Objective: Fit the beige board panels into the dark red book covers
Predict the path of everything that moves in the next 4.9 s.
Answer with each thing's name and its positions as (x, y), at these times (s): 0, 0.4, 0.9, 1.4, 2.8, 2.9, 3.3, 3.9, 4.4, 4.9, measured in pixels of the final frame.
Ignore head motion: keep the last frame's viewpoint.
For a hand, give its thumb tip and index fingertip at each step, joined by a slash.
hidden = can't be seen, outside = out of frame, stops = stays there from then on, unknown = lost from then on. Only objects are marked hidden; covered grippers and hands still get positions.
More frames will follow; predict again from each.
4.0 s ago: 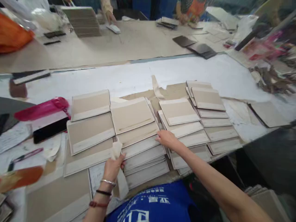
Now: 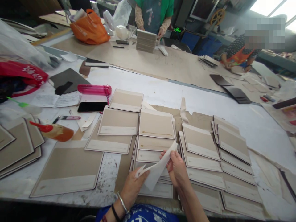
bunch of white fabric strips: (142, 171) (143, 172) (140, 165) (140, 161) (137, 163) (138, 162) (136, 162) (136, 162) (137, 161) (145, 162)
white fabric strip: (160, 165) (154, 145) (154, 143) (157, 144) (158, 145) (158, 145) (159, 145) (160, 145) (155, 141) (155, 141)
left hand: (151, 174)/(149, 175) (135, 168)/(141, 162) (130, 163)/(139, 151) (131, 160)/(139, 147) (127, 157)/(137, 148) (127, 158)/(137, 148) (127, 158)/(137, 147) (126, 157)/(137, 147) (127, 156)/(137, 147) (150, 170)/(145, 157)
right hand: (170, 150)/(167, 152) (150, 144)/(156, 147) (147, 142)/(151, 145) (146, 142)/(150, 146) (167, 144)/(169, 144) (167, 144)/(169, 144) (166, 146)/(168, 145) (169, 146)/(172, 143) (157, 159)/(163, 147) (149, 170)/(147, 163)

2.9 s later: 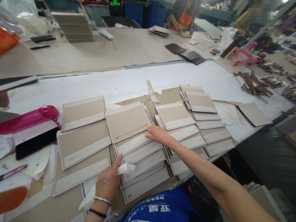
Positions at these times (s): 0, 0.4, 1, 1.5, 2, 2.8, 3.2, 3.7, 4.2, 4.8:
bunch of white fabric strips: (126, 169) (124, 170) (125, 170) (126, 168) (126, 169) (137, 167) (111, 171) (107, 190) (119, 185) (120, 161)
white fabric strip: hidden hidden hidden hidden hidden (137, 139) (135, 161) (135, 167) (136, 164) (128, 132)
left hand: (112, 172)/(119, 156) (112, 172)/(119, 155) (111, 172)/(119, 155) (111, 170)/(120, 155) (133, 174)/(128, 162) (136, 168)/(140, 171) (110, 152)/(117, 154) (99, 159)/(109, 161) (117, 158)/(119, 164) (114, 159)/(122, 156)
right hand: (146, 136)/(149, 134) (147, 137)/(149, 135) (150, 136)/(151, 131) (143, 155)/(145, 140) (132, 176)/(130, 168) (129, 129)/(133, 136) (115, 146)/(124, 148) (125, 147)/(133, 150) (125, 147)/(133, 148) (122, 132)/(126, 132)

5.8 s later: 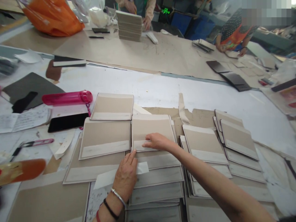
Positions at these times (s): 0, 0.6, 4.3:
bunch of white fabric strips: (123, 175) (124, 174) outside
left hand: (128, 167)/(137, 163) (128, 168)/(135, 168) outside
right hand: (145, 145)/(148, 146) (167, 143)/(169, 143) outside

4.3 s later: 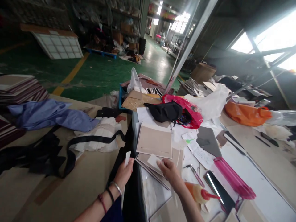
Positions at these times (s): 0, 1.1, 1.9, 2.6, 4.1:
bunch of white fabric strips: (126, 170) (132, 151) stops
white fabric strip: (160, 168) (153, 151) (147, 150) (151, 152) (152, 151)
left hand: (134, 155)/(134, 160) (139, 143)/(136, 152) (143, 144)/(138, 150) (142, 148)/(139, 150) (143, 148)/(137, 151)
right hand: (158, 161)/(163, 169) (147, 146)/(149, 151) (147, 147)/(148, 152) (164, 156)/(165, 160) (168, 153)/(169, 154)

